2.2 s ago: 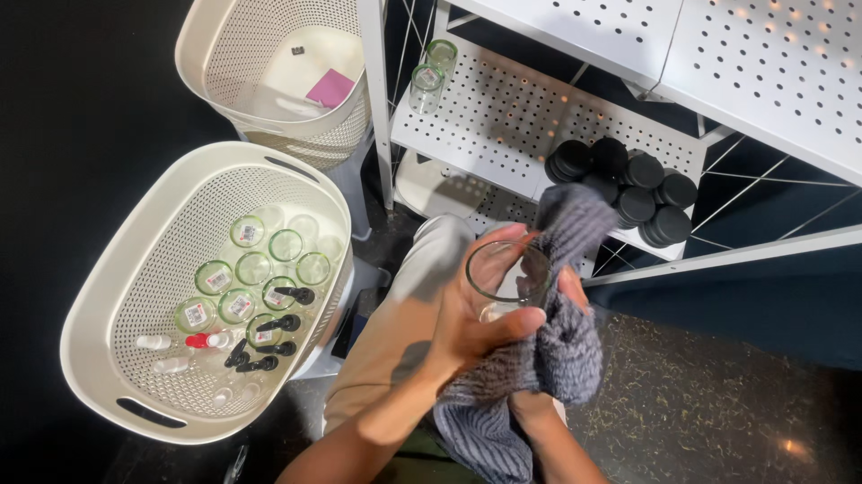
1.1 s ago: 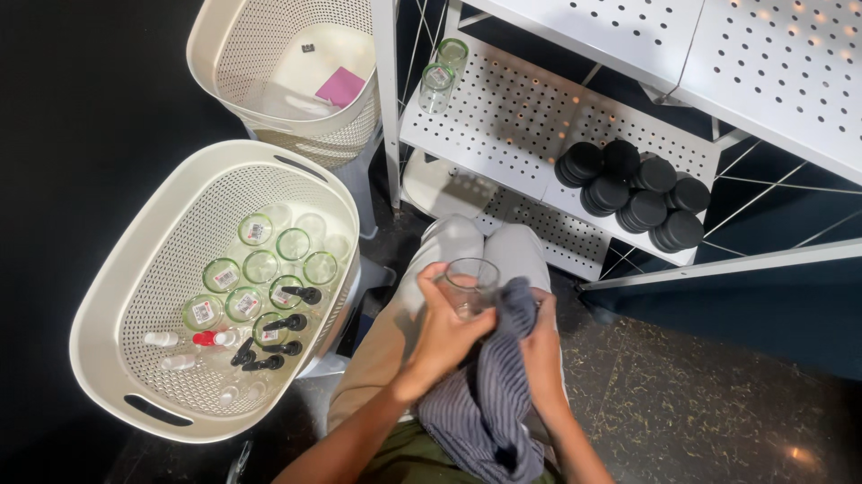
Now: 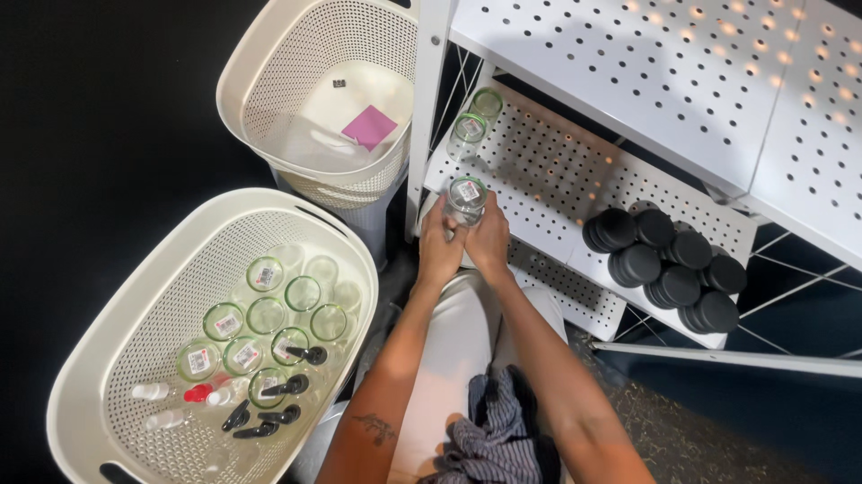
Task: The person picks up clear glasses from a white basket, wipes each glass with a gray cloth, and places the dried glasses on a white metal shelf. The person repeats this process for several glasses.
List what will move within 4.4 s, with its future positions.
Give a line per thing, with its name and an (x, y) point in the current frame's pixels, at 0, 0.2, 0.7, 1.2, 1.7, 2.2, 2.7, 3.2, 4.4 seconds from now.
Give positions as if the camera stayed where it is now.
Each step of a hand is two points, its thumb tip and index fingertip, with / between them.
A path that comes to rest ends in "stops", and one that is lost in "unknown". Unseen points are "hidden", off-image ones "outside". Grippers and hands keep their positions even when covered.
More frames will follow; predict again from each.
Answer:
gray striped cloth: (496, 433) (496, 433) (496, 433) (496, 433) (496, 433) (496, 433) (496, 433) (496, 433) (509, 482)
clear drinking glass: (466, 200) (458, 183) (452, 173) (454, 169) stops
clear drinking glass: (308, 286) (308, 286) (308, 286) (308, 286) (308, 286) (308, 286) (308, 286) (294, 297) (468, 387)
left hand: (461, 233)/(442, 203) (460, 210)/(438, 181) (455, 193)/(432, 174) (459, 189)/(430, 175) (459, 187)/(432, 177) (470, 236)/(446, 216) (273, 296)/(282, 273) (295, 312)/(298, 300) (445, 360)/(484, 359)
right hand: (463, 229)/(473, 198) (459, 205)/(470, 184) (443, 190)/(461, 169) (436, 188)/(466, 168) (436, 188)/(467, 164) (471, 213)/(468, 205) (295, 288)/(283, 274) (296, 316)/(300, 297) outside

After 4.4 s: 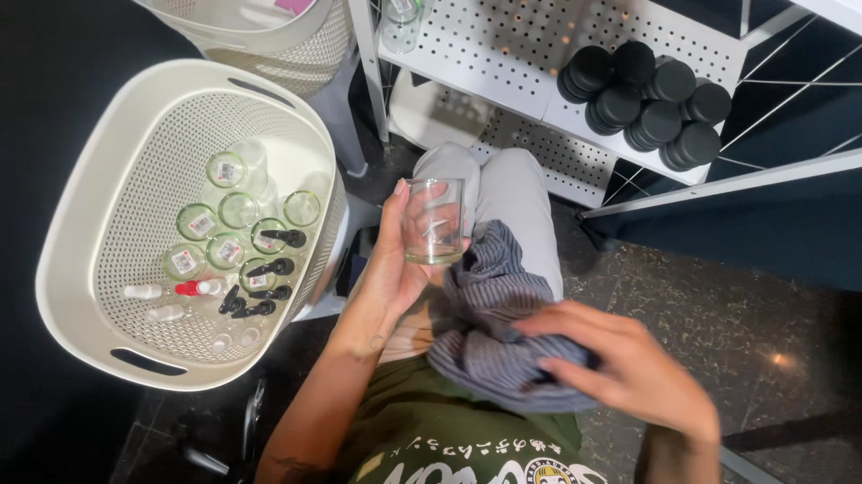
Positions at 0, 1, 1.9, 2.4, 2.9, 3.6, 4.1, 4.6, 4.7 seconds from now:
gray striped cloth: (501, 329) (488, 239) (630, 297) (480, 246) (512, 276) (468, 285) (477, 283) (475, 287) (469, 302)
clear drinking glass: (434, 222) (429, 235) (447, 261) (447, 227) (493, 255) (477, 232) (495, 240) (487, 236) (473, 243)
left hand: (403, 192)/(448, 197) (420, 199)/(462, 206) (449, 262)/(456, 241) (444, 203)/(456, 201) (499, 225)/(498, 232) (489, 203)/(474, 227) (478, 202)/(499, 211) (483, 227)/(481, 224) (478, 241)/(490, 226)
right hand: (545, 364)/(517, 339) (455, 325)/(511, 231) (774, 254)/(792, 235) (520, 288)/(500, 249) (484, 313)/(481, 292) (476, 303)/(471, 259) (465, 294)/(470, 263) (479, 275)/(473, 254) (508, 255)/(478, 255)

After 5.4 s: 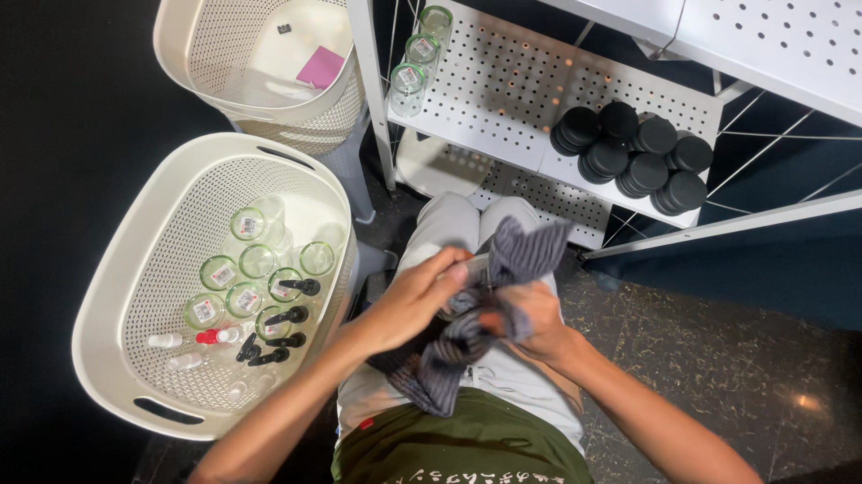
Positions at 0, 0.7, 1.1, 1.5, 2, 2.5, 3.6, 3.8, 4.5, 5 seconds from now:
gray striped cloth: (471, 316) (511, 261) (475, 261) (503, 271) (508, 279) (479, 276) (507, 283) (469, 296) (443, 342) (475, 335)
clear drinking glass: (469, 280) (454, 256) (483, 291) (479, 289) (490, 294) (476, 306) (487, 320) (495, 328) (477, 291) (459, 262)
left hand: (464, 280)/(477, 271) (466, 270)/(467, 231) (481, 301)/(477, 244) (515, 310)/(487, 276) (463, 291)/(480, 266) (484, 312)/(457, 277) (527, 370)/(474, 280) (537, 374)/(499, 294) (507, 324)/(457, 265) (473, 289)/(451, 242)
right hand: (470, 329)/(486, 310) (472, 339)/(512, 278) (532, 309)/(531, 283) (519, 313)/(530, 281) (516, 302)/(538, 278) (529, 280)/(541, 271) (527, 302)/(514, 284) (530, 308)/(492, 287) (513, 300)/(490, 334) (490, 304)/(503, 243)

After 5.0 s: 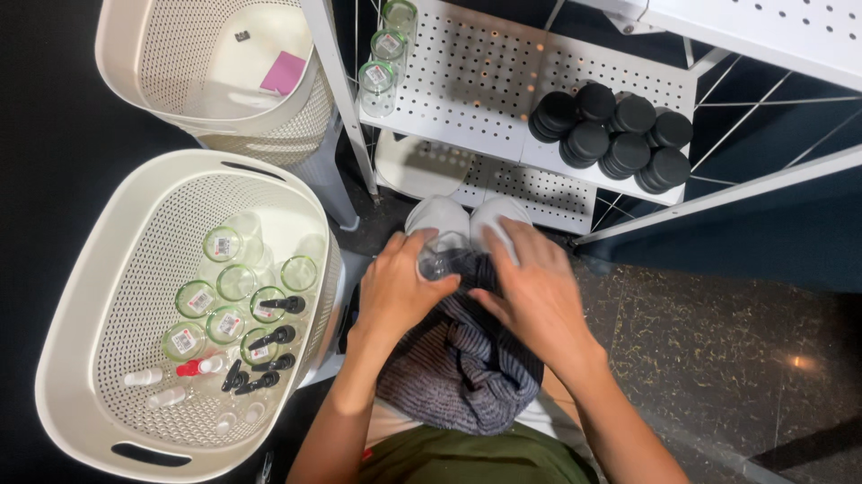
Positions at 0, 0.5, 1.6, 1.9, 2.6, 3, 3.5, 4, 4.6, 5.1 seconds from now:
gray striped cloth: (455, 366) (455, 366) (455, 366) (455, 366) (455, 366) (455, 366) (455, 366) (455, 366) (455, 366) (474, 315)
clear drinking glass: (444, 261) (431, 134) (436, 55) (435, 44) (435, 34) stops
clear drinking glass: (303, 266) (303, 266) (303, 266) (303, 266) (303, 266) (302, 268) (300, 271) (269, 253) (428, 265) (403, 270)
left hand: (462, 288)/(434, 241) (443, 155)/(409, 136) (444, 58)/(418, 48) (442, 50)/(416, 37) (443, 69)/(420, 65) (260, 197)/(235, 154) (315, 297)/(298, 266) (299, 272)/(263, 250) (382, 234)/(430, 244) (367, 248)/(413, 252)
right hand: (480, 301)/(487, 237) (428, 154)/(441, 115) (433, 65)/(444, 35) (436, 54)/(444, 23) (429, 72)/(436, 46) (266, 201)/(230, 158) (281, 290)/(313, 268) (243, 240)/(269, 239) (480, 233)/(471, 201) (536, 292)/(536, 264)

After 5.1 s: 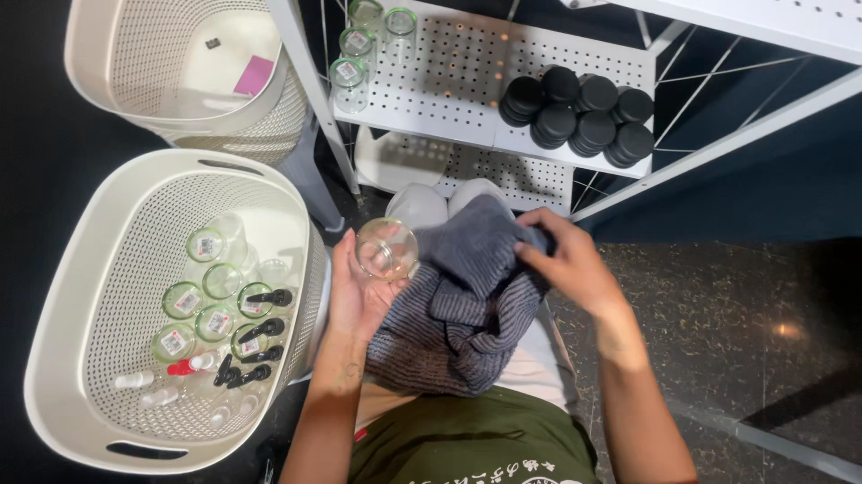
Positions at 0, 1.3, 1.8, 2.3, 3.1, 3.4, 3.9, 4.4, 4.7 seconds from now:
gray striped cloth: (461, 298) (449, 342) (430, 324) (457, 329) (466, 327) (470, 340) (453, 335) (518, 261) (501, 254)
clear drinking glass: (385, 251) (529, 299) (510, 282) (536, 292) (499, 289) (515, 271) (492, 278) (490, 255) (485, 257)
left hand: (348, 232)/(394, 235) (502, 303)/(506, 272) (510, 265)/(502, 266) (533, 258)/(535, 273) (512, 259)/(492, 286) (532, 286)/(515, 248) (480, 270)/(483, 271) (473, 260)/(491, 227) (489, 265)/(495, 224)
right hand: (513, 262)/(512, 236) (514, 350)/(487, 296) (496, 330)/(477, 296) (498, 329)/(510, 286) (489, 329)/(486, 291) (503, 327)/(499, 268) (514, 333)/(487, 296) (573, 294)/(572, 272) (491, 319)/(501, 259)

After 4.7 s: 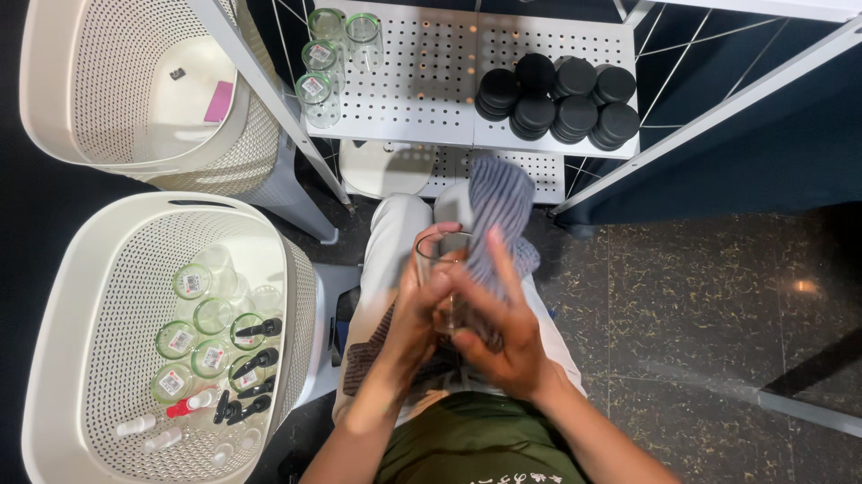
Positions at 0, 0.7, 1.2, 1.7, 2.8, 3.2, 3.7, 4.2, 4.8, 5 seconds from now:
gray striped cloth: (485, 255) (475, 247) (494, 257) (432, 311) (467, 345) stops
clear drinking glass: (447, 276) (463, 279) (464, 267) (503, 310) (403, 234) (374, 126) (366, 97) (360, 81) (356, 72) (356, 70)
left hand: (451, 285)/(461, 236) (510, 316)/(467, 231) (506, 295)/(465, 223) (553, 367)/(508, 255) (427, 262)/(384, 213) (384, 153)/(353, 130) (373, 115)/(346, 98) (370, 97)/(344, 95) (365, 89)/(339, 92) (365, 89)/(339, 93)
right hand: (462, 338)/(468, 273) (499, 305)/(509, 252) (488, 299)/(513, 256) (527, 274)/(495, 268) (423, 268)/(405, 214) (375, 154)/(377, 110) (368, 122)/(377, 92) (356, 100)/(371, 68) stops

